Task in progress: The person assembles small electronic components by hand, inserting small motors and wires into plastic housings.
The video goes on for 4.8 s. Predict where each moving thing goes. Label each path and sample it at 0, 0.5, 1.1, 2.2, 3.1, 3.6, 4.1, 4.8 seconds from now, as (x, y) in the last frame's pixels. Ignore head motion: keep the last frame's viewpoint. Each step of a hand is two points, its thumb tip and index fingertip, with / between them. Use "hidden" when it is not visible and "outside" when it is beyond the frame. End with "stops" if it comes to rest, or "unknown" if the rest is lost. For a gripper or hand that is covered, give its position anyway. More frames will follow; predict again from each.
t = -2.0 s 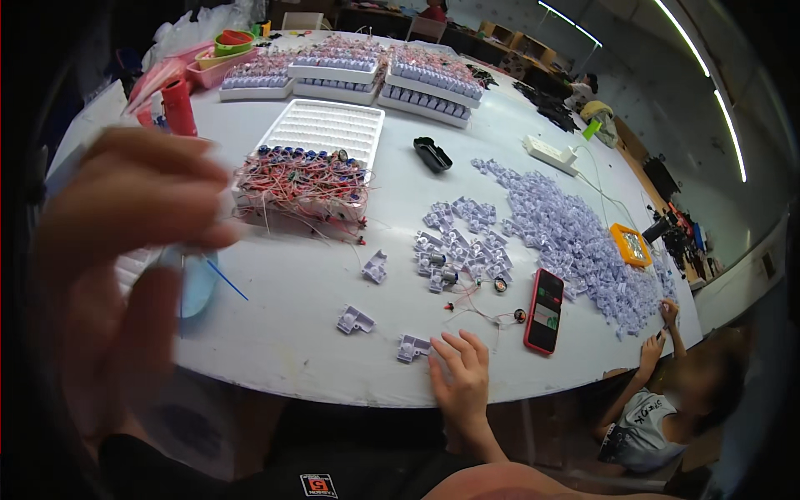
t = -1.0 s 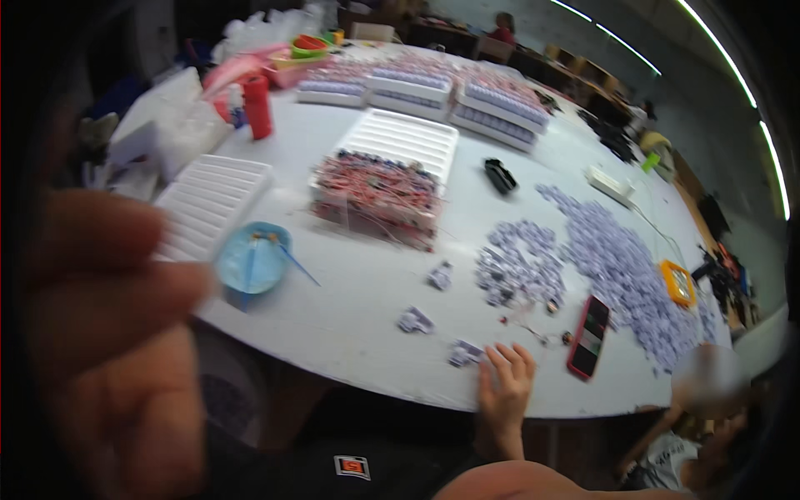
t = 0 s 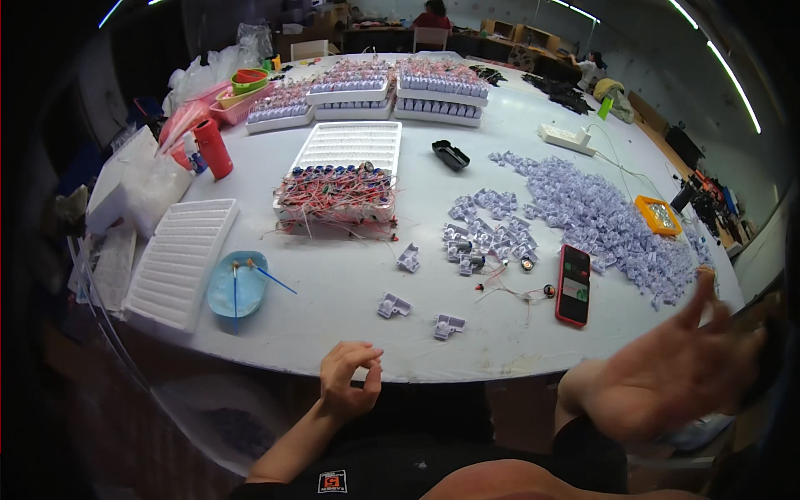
small motor with blue cap, wires and speaker: hidden hidden hidden hidden (386, 111) (365, 83) hidden hidden
left hand: (374, 363)/(376, 351) (368, 354)/(365, 335) (348, 333)/(346, 316) (368, 334)/(366, 321) (352, 329)/(355, 320) (350, 334)/(353, 325) stops
right hand: (670, 418)/(714, 365) (609, 378)/(633, 303) (379, 159)/(382, 153) (385, 164)/(404, 151) (381, 106)/(378, 113) (360, 83)/(362, 72) (361, 76)/(365, 62) (357, 68)/(362, 56)

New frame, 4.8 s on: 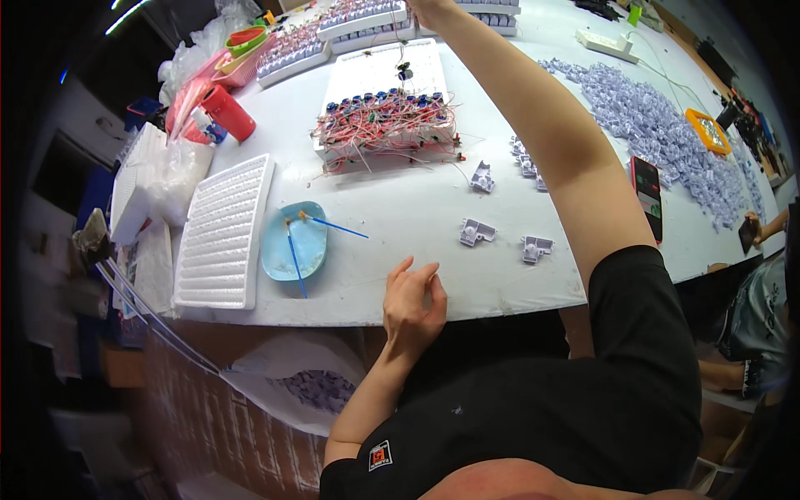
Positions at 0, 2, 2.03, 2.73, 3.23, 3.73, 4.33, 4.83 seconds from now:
small motor with blue cap, wires and speaker: hidden (412, 65) (413, 64) (477, 211) (464, 206) (455, 179) (475, 182) (502, 187)
left hand: (433, 275)/(436, 262) (420, 70)/(409, 65) (425, 67)/(414, 63) (411, 79)/(404, 64) (451, 166)/(433, 165) (457, 144)/(449, 151) outside (562, 128)/(549, 141)
right hand: outside (406, 63)/(420, 69) (410, 65)/(425, 70) (513, 141)/(505, 133) (488, 141)/(486, 137) (536, 137)/(528, 125) (531, 150)/(521, 141) (569, 215)/(557, 124)

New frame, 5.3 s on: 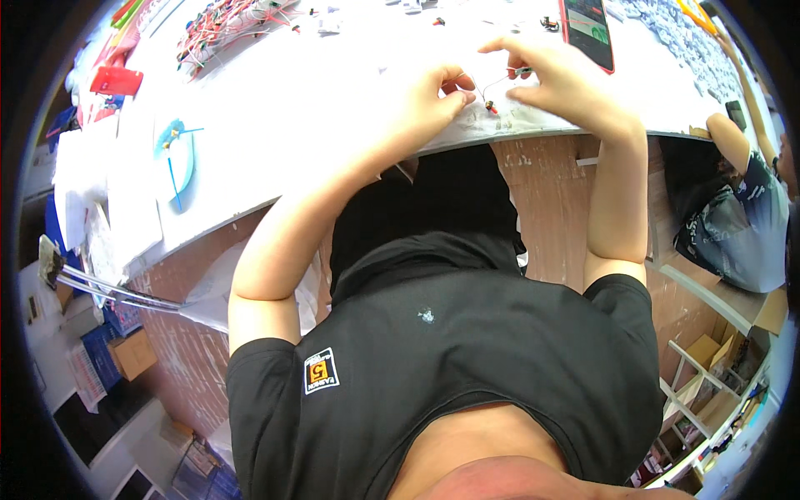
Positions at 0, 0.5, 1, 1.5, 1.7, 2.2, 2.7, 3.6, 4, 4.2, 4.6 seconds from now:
small motor with blue cap, wires and speaker: (458, 87) (410, 102) (416, 100) (415, 97) (411, 109) (403, 120) (410, 107) (401, 75) (403, 78) (398, 78) hidden
lavender plastic housing: (405, 73) (405, 73) (405, 73) (405, 73) (405, 73) (405, 73) (405, 73) (389, 85) (391, 88) (385, 87) (375, 92)
left hand: (470, 99)/(469, 85) (425, 116)/(397, 94) (415, 119)/(407, 97) (407, 119)/(406, 89) (400, 128)/(399, 101) (390, 135)/(395, 109) (401, 125)/(401, 100) (396, 106)/(386, 74) (394, 107)/(384, 76) (390, 109)/(379, 69) (314, 135)/(299, 99)
right hand: (512, 86)/(482, 44) (464, 107)/(468, 94) (457, 114)/(451, 94) (427, 111)/(422, 81) (425, 119)/(418, 86) (427, 125)/(416, 106) (432, 109)/(420, 85) (424, 77)/(411, 63) (425, 84)/(415, 76) (423, 84)/(407, 71) (396, 97)/(381, 88)

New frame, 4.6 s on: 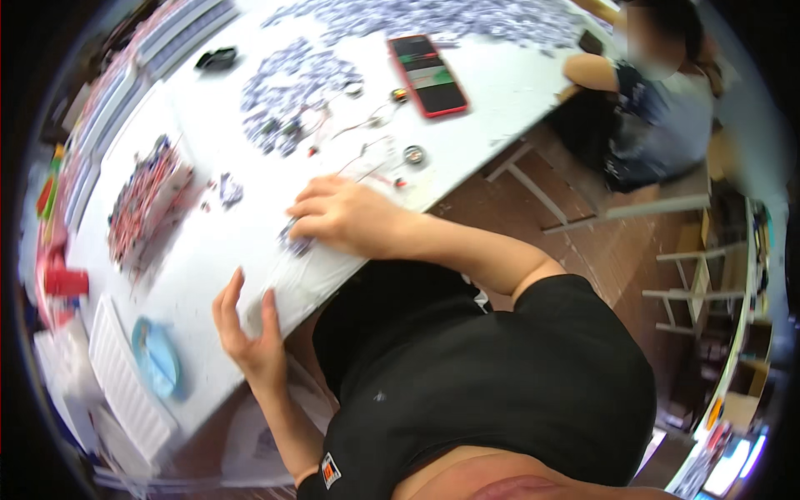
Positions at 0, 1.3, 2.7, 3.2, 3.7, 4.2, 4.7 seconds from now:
lavender plastic housing: (295, 239) (297, 166) stops
small motor with blue cap, wires and speaker: hidden hidden (169, 131) (176, 126) (163, 125) (105, 111) (152, 117)
left hand: (266, 294)/(240, 271) (274, 295)/(252, 277) (155, 116)/(153, 112) (180, 127)/(171, 125) (172, 119)/(165, 122) (104, 100)/(110, 96) (171, 108)/(167, 103)
right hand: (313, 234)/(298, 232) (345, 240)/(310, 242) (332, 249)/(307, 236) (333, 249)/(310, 237) stops

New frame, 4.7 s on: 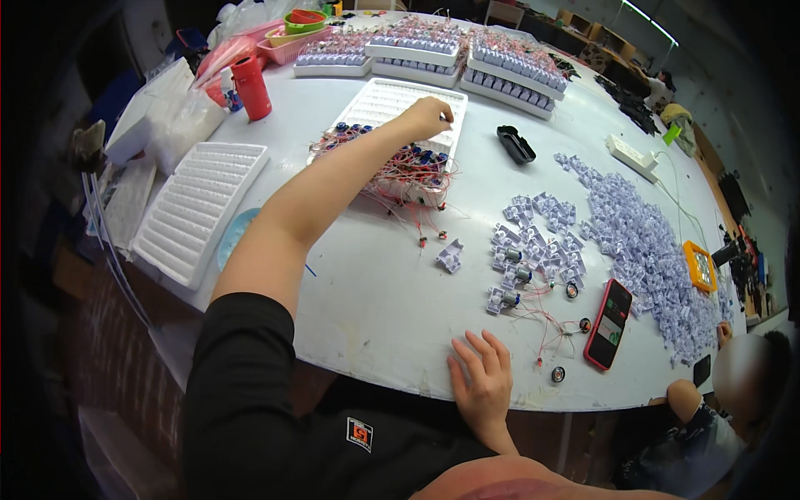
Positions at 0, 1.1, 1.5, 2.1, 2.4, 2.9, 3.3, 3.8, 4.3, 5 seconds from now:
small motor with blue cap, wires and speaker: (442, 120) (439, 137) stops
left hand: (451, 128)/(450, 119) (407, 131)/(408, 126) (414, 135)/(413, 129) (408, 132)/(409, 122) (400, 131)/(401, 120) (400, 133)/(395, 127) (403, 133)/(399, 126) (401, 137)/(401, 128) (415, 117)/(414, 114) (429, 142)/(418, 128)

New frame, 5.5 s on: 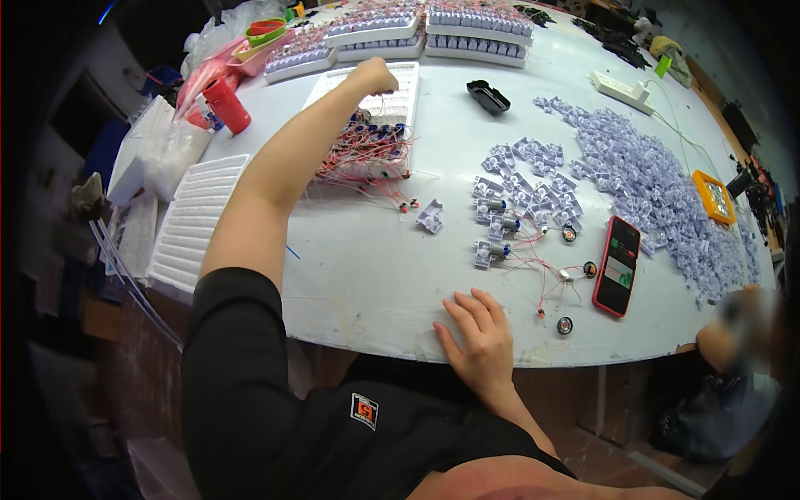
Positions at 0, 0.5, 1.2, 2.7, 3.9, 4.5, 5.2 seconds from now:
small motor with blue cap, wires and speaker: (389, 89) (369, 81) (368, 61) (225, 120) (484, 347) (426, 335) (416, 315)
left hand: (398, 89)/(382, 90) outside outside outside (485, 255)/(488, 231) (412, 284)/(426, 261) (403, 289)/(407, 273)
right hand: (443, 325)/(451, 303) (445, 324)/(452, 302) (448, 320)/(454, 301) (409, 101)/(418, 92) (529, 297)/(526, 258) (439, 296)/(438, 274) (422, 298)/(431, 276)

